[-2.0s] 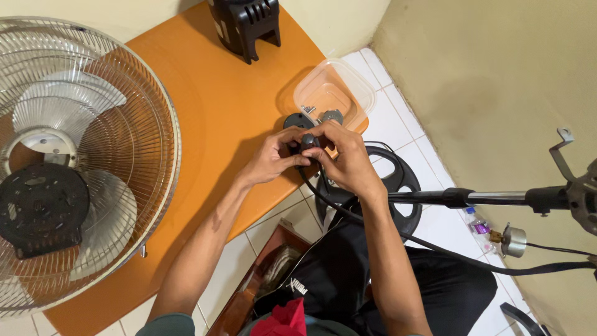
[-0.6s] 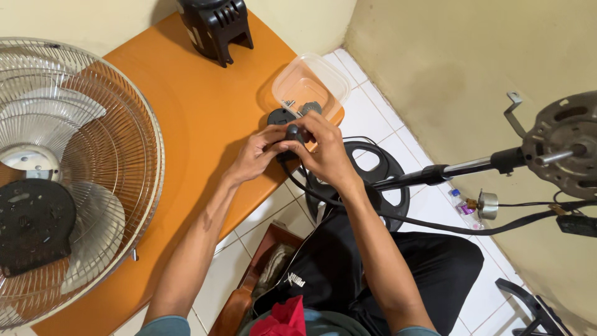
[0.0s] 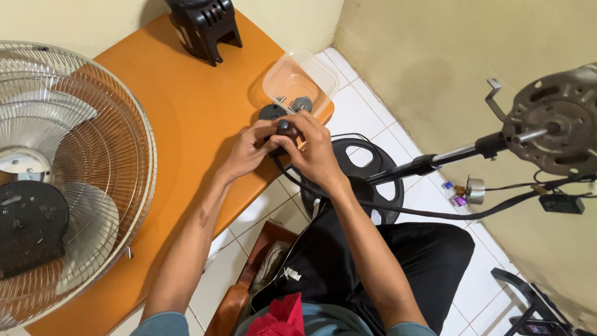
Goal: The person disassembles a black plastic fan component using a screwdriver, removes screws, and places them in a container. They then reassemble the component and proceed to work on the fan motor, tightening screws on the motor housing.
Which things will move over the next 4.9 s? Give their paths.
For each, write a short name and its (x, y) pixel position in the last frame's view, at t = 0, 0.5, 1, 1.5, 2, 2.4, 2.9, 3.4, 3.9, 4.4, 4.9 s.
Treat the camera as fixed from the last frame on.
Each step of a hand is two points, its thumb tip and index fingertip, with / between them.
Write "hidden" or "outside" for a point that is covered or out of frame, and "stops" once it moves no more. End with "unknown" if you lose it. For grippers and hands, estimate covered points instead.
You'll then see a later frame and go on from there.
black-handled screwdriver: (285, 129) (296, 118) (289, 128) (264, 119) (257, 126) (263, 136) stops
black plastic switch box: (273, 119) (272, 126) (263, 143) (242, 136) (249, 138) (253, 147) (256, 149) (256, 146) (250, 145) (253, 161) (253, 161)
clear plastic container: (299, 86) (299, 86) (299, 86) (299, 86) (299, 86) (302, 85) (263, 84) stops
left hand: (279, 143)/(280, 132) (274, 134)/(280, 132) (266, 141)/(263, 131) (240, 134)/(241, 114) (248, 140)/(247, 116) (253, 147)/(254, 125) (258, 149)/(253, 129) (259, 140)/(251, 124) (245, 120)/(242, 117) (384, 172)/(388, 109) (509, 79)/(524, 43)
right hand: (273, 138)/(278, 123) (294, 117)/(293, 99) (285, 130)/(287, 110) (266, 124)/(261, 105) (268, 125)/(263, 114) (309, 110)/(338, 98) (296, 117)/(297, 114) (276, 147)/(281, 138) (285, 141)/(285, 118) (409, 164)/(395, 117) (562, 178)/outside

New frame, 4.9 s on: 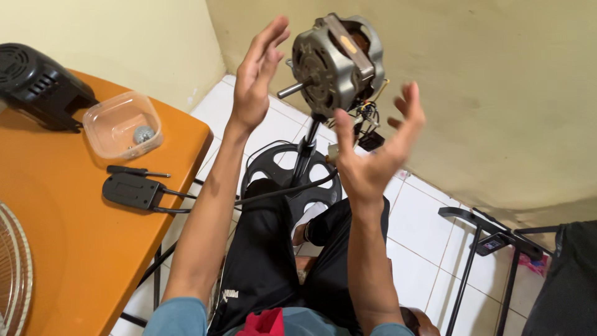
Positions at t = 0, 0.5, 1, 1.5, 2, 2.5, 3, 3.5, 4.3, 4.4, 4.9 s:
clear plastic container: (122, 127) (122, 127) (122, 127) (122, 127) (122, 127) (122, 127) (122, 127) (122, 127) (118, 113) (115, 119) (115, 119)
metal fan motor on its stand: (336, 65) (338, 63) (330, 64) (327, 66) (320, 63) (322, 66) (329, 72) stops
left hand: (272, 52)/(280, 20) (320, 96)/(301, 27) (302, 87)/(289, 38) (297, 85)/(287, 40) (288, 82)/(282, 42) (283, 81)/(280, 60) (163, 136)/(153, 124) (103, 142)/(90, 137) (101, 134)/(104, 132) (90, 133)/(87, 131) (82, 135)/(85, 126)
right hand: (339, 115)/(410, 91) (363, 90)/(379, 54) (358, 92)/(375, 57) (357, 89)/(375, 59) (350, 88)/(372, 57) (352, 90)/(378, 64) (178, 142)/(188, 137) (145, 130)/(135, 124) (136, 139)/(137, 135) (129, 133)/(131, 130) (87, 134)/(85, 127)

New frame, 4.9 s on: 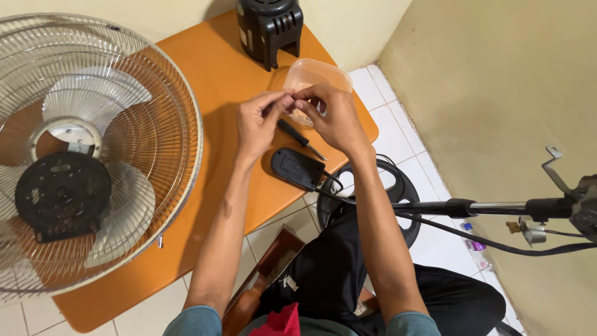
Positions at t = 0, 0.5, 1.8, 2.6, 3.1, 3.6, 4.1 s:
black-handled screwdriver: (300, 139) (286, 125) (490, 216) outside outside outside outside
small metal screw: (292, 99) (265, 114) (469, 187) outside outside outside outside
left hand: (287, 100)/(290, 91) (262, 112)/(267, 107) (469, 189)/(474, 181) outside outside outside outside
right hand: (298, 105)/(299, 97) (299, 130)/(298, 131) (472, 200)/(472, 188) outside outside outside outside

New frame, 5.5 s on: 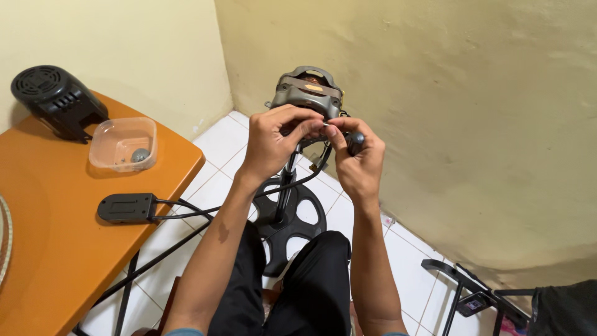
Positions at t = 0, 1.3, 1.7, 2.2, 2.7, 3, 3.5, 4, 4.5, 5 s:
black-handled screwdriver: (354, 143) (362, 120) (361, 123) (350, 129) (346, 130) (342, 129) (356, 128) (331, 145) (339, 154) (345, 126)
metal fan motor on its stand: (308, 96) (304, 113) (302, 117) (299, 116) (301, 115) (302, 117) (303, 116) (294, 102) stops
small metal screw: (326, 124) hidden hidden hidden hidden hidden hidden (309, 115) (310, 123) (319, 107)
left hand: (317, 121)/(319, 116) (327, 79)/(325, 85) (328, 84)/(321, 85) (327, 83)/(320, 85) (324, 78)/(317, 81) (327, 83)/(314, 84) (327, 92)/(328, 83) (294, 114)/(299, 96) (309, 125)/(312, 98) (302, 125)/(289, 107)
right hand: (330, 126)/(331, 123) (323, 116)/(336, 99) (322, 115)/(331, 99) (327, 107)/(331, 99) (327, 110)/(332, 105) (331, 111)/(334, 107) (327, 114)/(336, 105) (308, 125)/(318, 110) (311, 130)/(316, 119) (322, 110)/(325, 102)

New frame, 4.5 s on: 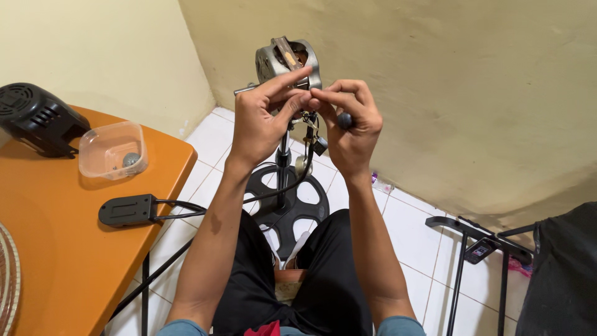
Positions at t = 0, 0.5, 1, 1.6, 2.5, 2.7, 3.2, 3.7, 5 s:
black-handled screwdriver: (344, 120) (345, 93) (337, 92) (340, 98) (330, 103) (332, 100) (328, 107) (327, 108) (334, 104)
small metal screw: (311, 92) (315, 78) (305, 77) stops
left hand: (309, 95)/(309, 66) (301, 98)/(286, 81) (289, 93)/(284, 75) (289, 94)/(285, 78) (298, 101)/(287, 77) (295, 98)/(289, 76) stops
right hand: (312, 100)/(317, 87) (318, 80)/(321, 71) (306, 82)/(310, 73) (310, 86)/(310, 75) (313, 77)/(315, 76) stops

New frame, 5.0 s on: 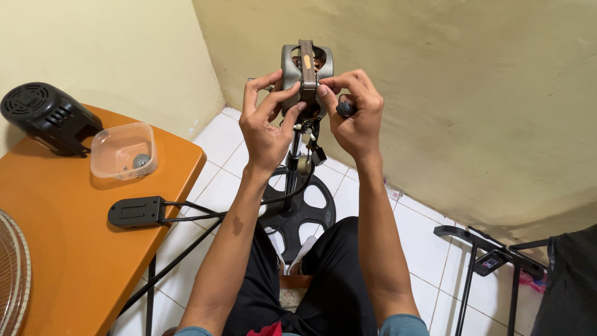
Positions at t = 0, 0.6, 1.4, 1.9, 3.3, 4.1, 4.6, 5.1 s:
black-handled screwdriver: (345, 108) (345, 105) (336, 116) (339, 106) (348, 106) (344, 110) (346, 109) (390, 89)
left hand: (303, 103)/(298, 83) (301, 104)/(298, 83) (291, 111)/(304, 84) (299, 82)/(321, 45) (294, 112)/(269, 60) (327, 93)/(328, 56) (330, 92)/(324, 60) (331, 92)/(325, 61)
right hand: (322, 85)/(325, 83) (327, 78)/(330, 79) (305, 100)/(328, 75) (320, 90)/(330, 70) (317, 115)/(334, 56) (316, 112)/(334, 58) (315, 116)/(333, 57) (368, 92)/(383, 63)

